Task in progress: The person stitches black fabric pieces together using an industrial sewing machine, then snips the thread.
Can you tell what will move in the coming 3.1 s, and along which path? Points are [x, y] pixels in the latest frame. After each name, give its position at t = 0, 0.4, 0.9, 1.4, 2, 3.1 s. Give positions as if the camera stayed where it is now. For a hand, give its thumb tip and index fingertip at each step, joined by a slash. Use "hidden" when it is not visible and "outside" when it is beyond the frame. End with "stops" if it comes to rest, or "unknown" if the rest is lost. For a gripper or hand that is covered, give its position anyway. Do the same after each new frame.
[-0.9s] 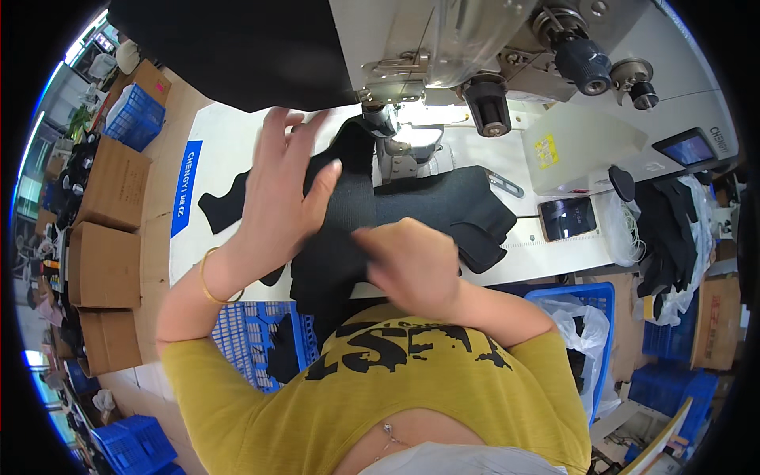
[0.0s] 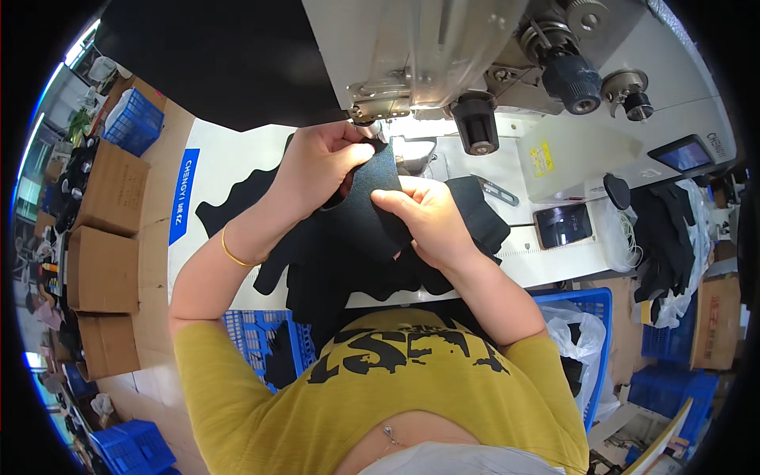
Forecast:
black fabric piece: [366, 204] [368, 199] [360, 177] [329, 142] [325, 150] hidden
black fabric piece: [344, 259] [344, 259] [344, 259] [344, 259] [353, 242] [363, 182]
left hand: [368, 149]/[370, 153] [355, 155]/[345, 140] [353, 212]/[375, 198] [348, 157]/[363, 142] [299, 119]/[301, 126] [357, 135]/[357, 125]
right hand: [377, 190]/[365, 198] [389, 200]/[378, 208] [394, 188]/[392, 216] [400, 197]/[399, 206] [432, 230]/[436, 210] [399, 193]/[391, 204]

